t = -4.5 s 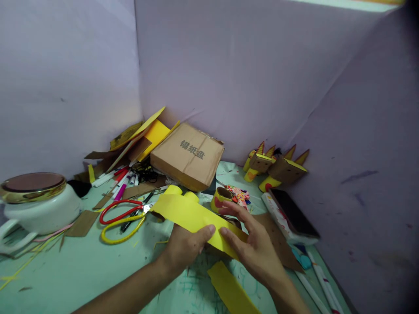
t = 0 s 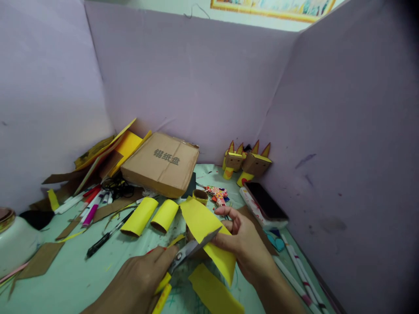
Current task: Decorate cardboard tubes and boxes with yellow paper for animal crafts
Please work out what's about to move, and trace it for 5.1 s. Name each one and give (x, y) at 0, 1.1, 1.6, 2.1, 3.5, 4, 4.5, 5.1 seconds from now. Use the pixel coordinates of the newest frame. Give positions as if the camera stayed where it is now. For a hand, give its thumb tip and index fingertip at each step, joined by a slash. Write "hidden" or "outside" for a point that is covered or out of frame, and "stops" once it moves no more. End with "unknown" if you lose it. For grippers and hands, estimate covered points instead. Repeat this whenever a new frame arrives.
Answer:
scissors with red and yellow handles: (174, 264) hidden (107, 206) hidden (94, 229) stops
yellow paper rectangle: (211, 235) (220, 258) (216, 249) (211, 251) (203, 231) stops
long yellow paper strip: hidden (196, 225) (152, 202) (152, 209) stops
right hand: (205, 238)/(217, 215) (200, 241)/(213, 219) (202, 234)/(213, 216) (197, 242)/(207, 218) (213, 230)/(217, 218) (215, 229)/(213, 219) (215, 230)/(214, 218) (216, 231)/(210, 227)

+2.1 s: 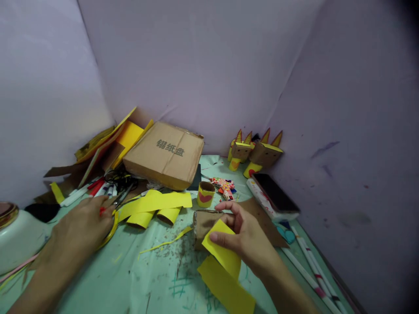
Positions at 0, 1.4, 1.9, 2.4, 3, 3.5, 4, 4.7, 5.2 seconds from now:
yellow paper rectangle: (223, 247) (211, 224) (211, 224) (212, 224) (212, 225) (212, 226) (211, 226) stops
small brown cardboard box: (205, 228) (205, 228) (212, 234) (212, 233) (212, 236) (212, 240) (209, 242) (208, 241) (212, 238)
right hand: (207, 238)/(216, 212) (223, 224)/(226, 210) (224, 223)/(221, 212) (224, 223)/(222, 211) (225, 225)/(218, 220) (219, 227)/(218, 220) (217, 227)/(217, 218) (214, 228)/(211, 213) (218, 234)/(219, 209)

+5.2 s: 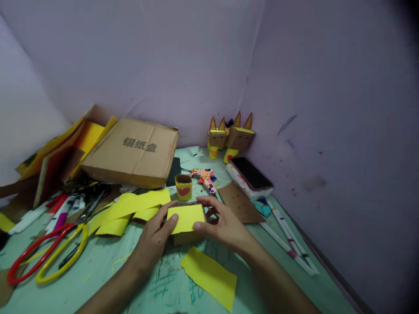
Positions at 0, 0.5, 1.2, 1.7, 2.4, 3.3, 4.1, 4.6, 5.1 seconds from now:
left hand: (178, 211)/(179, 204) (176, 211)/(171, 196) (176, 211)/(176, 202) (175, 211)/(175, 203) (177, 211)/(178, 203) stops
right hand: (194, 225)/(196, 200) (192, 226)/(194, 199) (198, 229)/(210, 236) (214, 218)/(213, 221) (212, 239)/(214, 247) (206, 238)/(212, 236) (194, 246)/(208, 250) (197, 261)/(201, 271) unknown

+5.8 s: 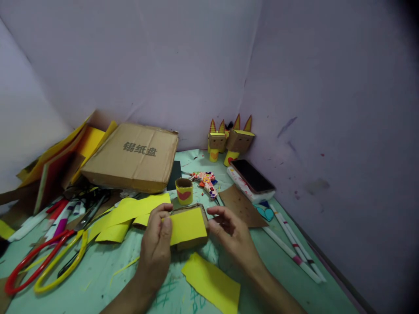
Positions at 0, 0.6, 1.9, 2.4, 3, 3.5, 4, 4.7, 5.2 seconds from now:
yellow paper rectangle: (187, 226) (193, 252) (181, 217) (193, 219) (191, 221) (190, 225) (187, 231) stops
small brown cardboard box: (191, 234) (191, 234) (191, 234) (191, 234) (191, 234) (184, 243) stops
left hand: (170, 215)/(175, 213) (177, 234)/(184, 239) (165, 203)/(170, 208) (180, 209)/(178, 216) (171, 209)/(170, 207) (185, 250)/(179, 204) (184, 237)/(178, 205) (176, 219)/(180, 211) (180, 224)/(181, 209)
right hand: (210, 220)/(208, 212) (206, 210)/(204, 213) (206, 201)/(204, 218) (208, 206)/(211, 215) (205, 209)/(210, 220) (203, 213)/(208, 223) (202, 218)/(209, 230) stops

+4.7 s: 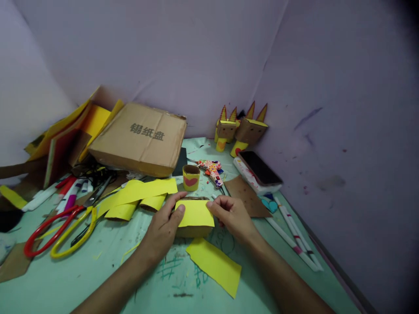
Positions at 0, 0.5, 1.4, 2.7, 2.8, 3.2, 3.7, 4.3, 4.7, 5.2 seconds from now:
left hand: (184, 203)/(187, 196) (189, 208)/(188, 194) (191, 211)/(186, 193) (171, 200)/(176, 200) (173, 199)/(176, 201) (178, 204)/(175, 213) (184, 208)/(174, 213) (182, 208)/(174, 215) (181, 209)/(174, 213) (181, 215)/(176, 212)
right hand: (208, 202)/(214, 213) (209, 203)/(216, 215) (208, 204)/(214, 214) (222, 216)/(211, 220) (223, 210)/(212, 212) (210, 204)/(215, 212) (208, 204)/(214, 211) (207, 206)/(213, 211) (207, 209)/(214, 210) (209, 210)/(211, 207)

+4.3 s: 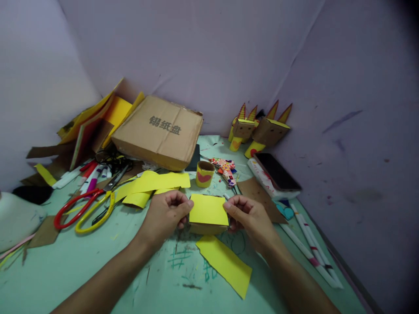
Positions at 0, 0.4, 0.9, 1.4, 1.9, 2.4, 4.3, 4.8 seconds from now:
yellow paper rectangle: (208, 209) (208, 210) (208, 209) (208, 210) (208, 210) (209, 210) (208, 211) (202, 198)
left hand: (197, 202)/(188, 208) (195, 203)/(188, 206) (195, 208)/(190, 205) (197, 209)/(198, 210) stops
right hand: (222, 203)/(226, 209) (221, 206)/(228, 208) (223, 207)/(224, 204) (227, 209)/(218, 209) (224, 210)/(224, 199) (225, 210)/(218, 209) (223, 208)/(224, 202) (229, 172)/(231, 176)

